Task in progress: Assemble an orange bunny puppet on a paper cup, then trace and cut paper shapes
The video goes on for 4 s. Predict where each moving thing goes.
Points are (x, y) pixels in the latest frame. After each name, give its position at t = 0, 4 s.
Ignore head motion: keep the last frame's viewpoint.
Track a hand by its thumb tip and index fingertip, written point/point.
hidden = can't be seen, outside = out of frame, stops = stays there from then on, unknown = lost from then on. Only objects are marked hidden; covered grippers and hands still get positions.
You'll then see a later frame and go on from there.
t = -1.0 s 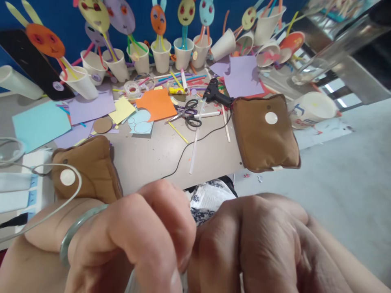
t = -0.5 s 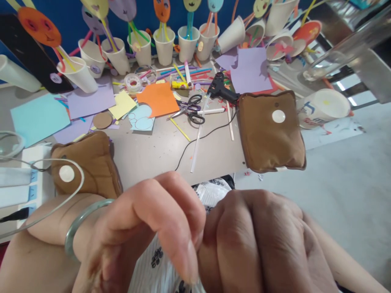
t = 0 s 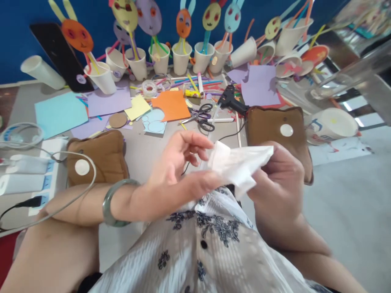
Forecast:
white tissue: (239, 165) (224, 193)
left hand: (231, 182)/(211, 144) (229, 187)/(209, 180)
right hand: (236, 161)/(250, 169) (307, 194)/(316, 203)

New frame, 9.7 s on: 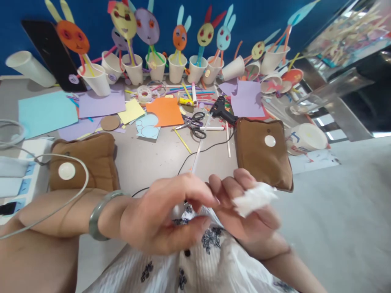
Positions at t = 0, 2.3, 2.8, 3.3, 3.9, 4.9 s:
white tissue: (255, 199) hidden hidden (247, 202) (212, 192) (207, 196)
left hand: (211, 230)/(220, 215) (219, 209)/(202, 207) (220, 214)/(204, 212) (215, 204)/(205, 201) (206, 195)/(206, 188) (212, 194)/(201, 188)

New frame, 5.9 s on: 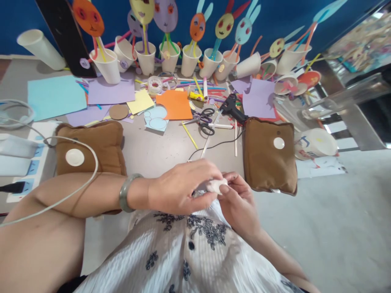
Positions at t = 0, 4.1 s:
white tissue: (216, 186) (288, 226)
left hand: (215, 191)/(222, 185) (240, 214)/(240, 211)
right hand: (221, 182)/(222, 183) (297, 232)/(274, 220)

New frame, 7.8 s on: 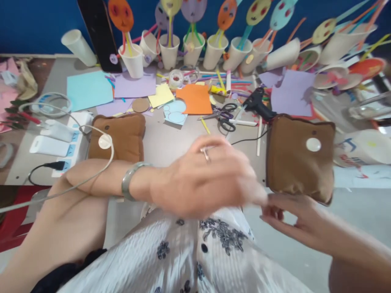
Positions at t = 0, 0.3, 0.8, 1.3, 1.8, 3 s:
orange paper sheet: (195, 99) (195, 99) (195, 99) (193, 96) (193, 93) (211, 127)
thin white pen: (209, 117) (209, 117) (209, 117) hidden hidden (223, 111)
right hand: (260, 209)/(251, 206) (247, 147)/(246, 153) (216, 114)/(217, 113) (194, 112)/(198, 112) (191, 112)/(195, 108) (233, 120)/(232, 119)

